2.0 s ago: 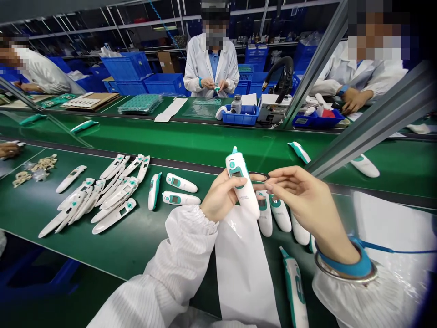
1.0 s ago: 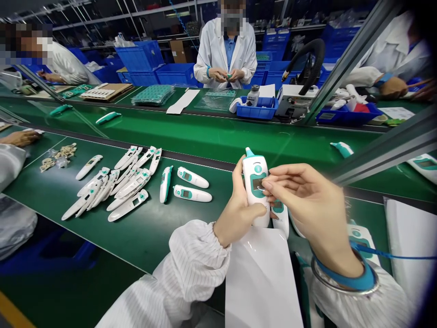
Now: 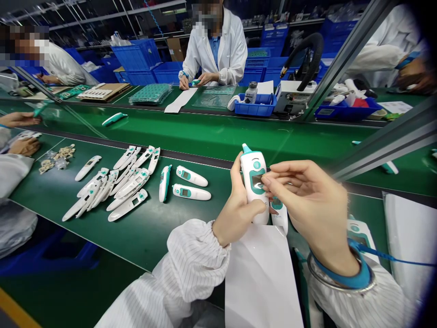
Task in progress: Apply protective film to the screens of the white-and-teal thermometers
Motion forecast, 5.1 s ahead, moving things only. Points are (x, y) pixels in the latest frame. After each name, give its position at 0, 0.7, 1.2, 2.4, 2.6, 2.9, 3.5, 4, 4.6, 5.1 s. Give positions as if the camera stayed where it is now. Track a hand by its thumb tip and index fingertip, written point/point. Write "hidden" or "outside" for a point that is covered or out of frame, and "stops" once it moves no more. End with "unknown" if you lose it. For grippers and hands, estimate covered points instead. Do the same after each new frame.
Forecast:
white-and-teal thermometer: (256, 184) (255, 185) (257, 186) (274, 150) (280, 145) (424, 158) stops
white film backing sheet: (261, 281) (261, 281) (261, 281) (261, 281) (261, 281) (252, 274) (263, 283) (262, 287) (262, 291) (265, 295)
left hand: (271, 205)/(244, 153) (258, 180)/(244, 151) (266, 193)/(244, 151) (230, 189)/(216, 176) (226, 217)/(207, 205) (247, 227)/(239, 213) (253, 223)/(246, 225) stops
right hand: (265, 177)/(272, 170) (275, 170)/(273, 168) (272, 168)/(275, 154) (265, 142)/(265, 143) (276, 138)/(280, 135) (261, 160)/(259, 158) (251, 225)/(252, 225) (249, 226)/(252, 225) (252, 228)/(251, 225) (254, 227)/(256, 227)

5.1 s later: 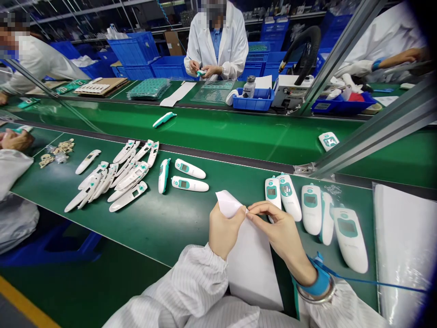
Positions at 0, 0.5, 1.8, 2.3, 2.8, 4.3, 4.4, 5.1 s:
white film backing sheet: (250, 253) (250, 254) (242, 233) (254, 252) stops
white-and-teal thermometer: hidden hidden (224, 121) (233, 123) (246, 123) (276, 123) stops
white-and-teal thermometer: (273, 195) (273, 195) (273, 195) (273, 195) (273, 195) (277, 197) (279, 188) (268, 195)
small clear screen film: hidden hidden hidden hidden hidden (327, 200) (329, 201) (271, 189)
left hand: (246, 206)/(240, 209) (246, 209)/(240, 211) (227, 188)/(212, 176) (237, 118)/(232, 118) (259, 127)/(245, 104) (286, 201)/(276, 180) (283, 199)/(277, 182) (272, 211)/(259, 169)
right hand: (249, 213)/(250, 213) (250, 214)/(250, 215) (263, 213)/(262, 214) unknown

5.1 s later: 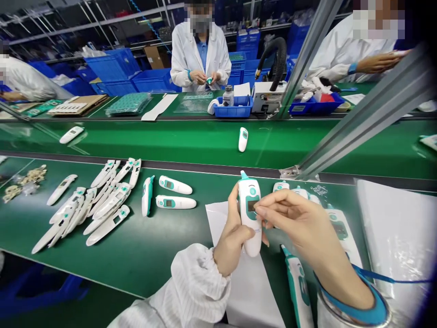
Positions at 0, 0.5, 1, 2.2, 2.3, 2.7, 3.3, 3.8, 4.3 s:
white-and-teal thermometer: (251, 214) (245, 214) (245, 217) (240, 216) stops
small clear screen film: (253, 207) (247, 206) (248, 208) (244, 210) (244, 210) (244, 210) (247, 208) (241, 204) (242, 205)
left hand: (257, 232)/(241, 183) (254, 235)/(236, 183) (254, 237)/(235, 184) (240, 208)/(230, 185) (238, 208)/(229, 186) (240, 208)/(231, 186) (232, 202)/(230, 181) (233, 202)/(230, 179) (237, 204)/(229, 179)
right hand: (257, 207)/(260, 208) (254, 206)/(257, 206) (254, 207)/(257, 207) (251, 209)/(253, 209) (250, 208)/(254, 205) (249, 204)/(255, 203) (252, 206)/(257, 202) (247, 200)/(252, 197) (248, 200)/(253, 197)

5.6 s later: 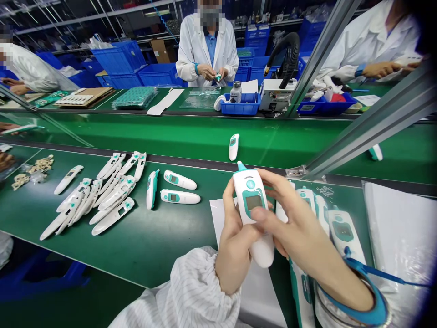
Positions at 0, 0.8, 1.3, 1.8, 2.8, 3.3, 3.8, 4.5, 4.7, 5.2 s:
white-and-teal thermometer: (255, 214) (253, 181) (281, 144) (342, 162) stops
white-and-teal thermometer: (234, 147) (234, 147) (234, 147) (218, 219) (221, 237) (220, 237) (221, 235) (224, 232) stops
left hand: (265, 219)/(240, 177) (239, 203)/(227, 181) (189, 215)/(188, 208) (218, 202)/(219, 200) (234, 238)/(239, 214) (233, 237)/(239, 215) (233, 237)/(239, 215) (236, 233)/(242, 214) (236, 232)/(242, 213) (239, 235)/(245, 219)
right hand: (250, 200)/(250, 174) (250, 162)/(243, 167) (257, 138)/(263, 134) (223, 213)/(221, 211) (249, 216)/(245, 220) (248, 214)/(248, 218) (248, 215)/(247, 220) (249, 216)/(245, 219) stops

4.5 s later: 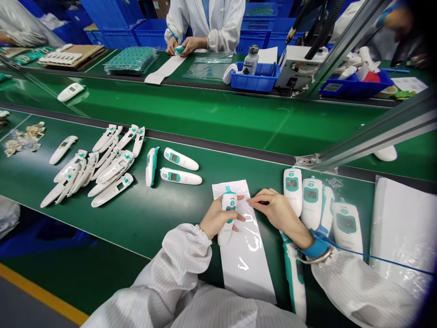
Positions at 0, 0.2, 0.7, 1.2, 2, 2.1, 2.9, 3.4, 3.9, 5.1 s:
white-and-teal thermometer: (227, 216) (227, 216) (229, 217) (226, 217) (235, 206) (235, 204) (235, 201) stops
small clear screen film: hidden hidden hidden (244, 207) (241, 207) (241, 206) (237, 193) stops
left hand: (238, 216)/(244, 198) (238, 216)/(244, 198) (240, 219)/(247, 203) (236, 216)/(244, 203) (228, 180)/(238, 174) (229, 180)/(235, 169) (223, 178)/(229, 161) (223, 178)/(229, 162) (224, 179)/(225, 162) (238, 191)/(226, 162)
right hand: (251, 201)/(246, 204) (249, 201)/(246, 204) (250, 204)/(248, 205) (247, 205)/(248, 207) (247, 205)/(250, 204) (245, 204)/(248, 200) (239, 191)/(248, 186) stops

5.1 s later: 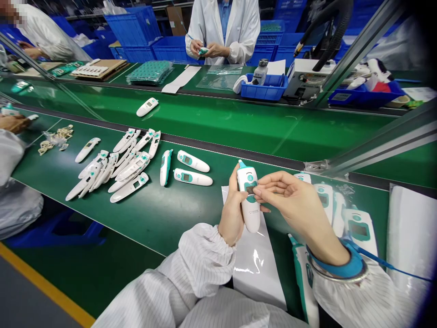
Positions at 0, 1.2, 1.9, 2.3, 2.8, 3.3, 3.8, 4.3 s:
small clear screen film: (250, 190) (251, 194) (252, 193) (256, 194) (258, 197) (256, 197) (254, 192) (257, 192)
left hand: (250, 190)/(238, 163) (246, 192)/(242, 162) (252, 200)/(234, 160) (269, 208)/(238, 160) (266, 199)/(236, 161) (262, 199)/(235, 161) (264, 209)/(239, 160) (267, 217)/(240, 161)
right hand: (253, 188)/(259, 185) (252, 195)/(255, 169) (330, 173)/(324, 209) (333, 171)/(333, 209) (270, 191)/(270, 201) (257, 191)/(262, 200) (254, 192)/(259, 185) (267, 190)/(268, 194)

